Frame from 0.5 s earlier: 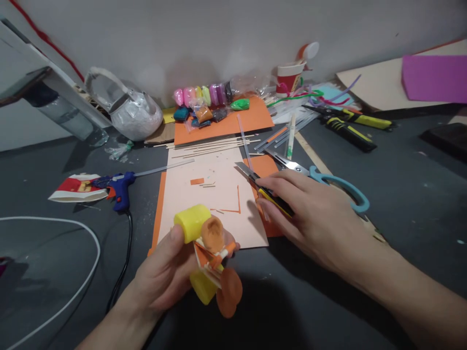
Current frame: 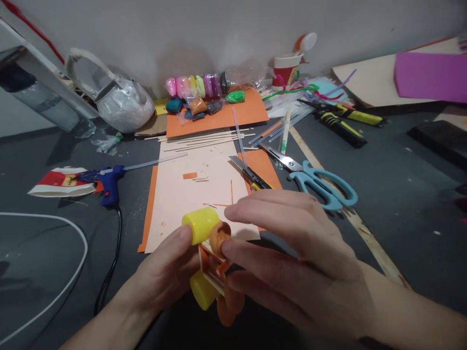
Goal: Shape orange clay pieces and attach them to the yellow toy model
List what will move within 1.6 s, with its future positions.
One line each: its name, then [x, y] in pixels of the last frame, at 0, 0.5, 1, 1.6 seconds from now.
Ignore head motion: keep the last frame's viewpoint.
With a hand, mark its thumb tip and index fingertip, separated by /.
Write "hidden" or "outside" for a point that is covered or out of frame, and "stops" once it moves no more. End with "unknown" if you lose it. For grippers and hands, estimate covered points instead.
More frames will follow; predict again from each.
yellow toy model with orange clay pieces: [212, 262] [214, 263] [212, 263] [222, 276]
left hand: [194, 219]/[232, 225] [196, 224]/[229, 229] [193, 220]/[228, 238] [203, 229]/[236, 235]
right hand: [240, 245]/[226, 253] [240, 238]/[221, 254] [248, 251]/[231, 242] [240, 240]/[228, 245]

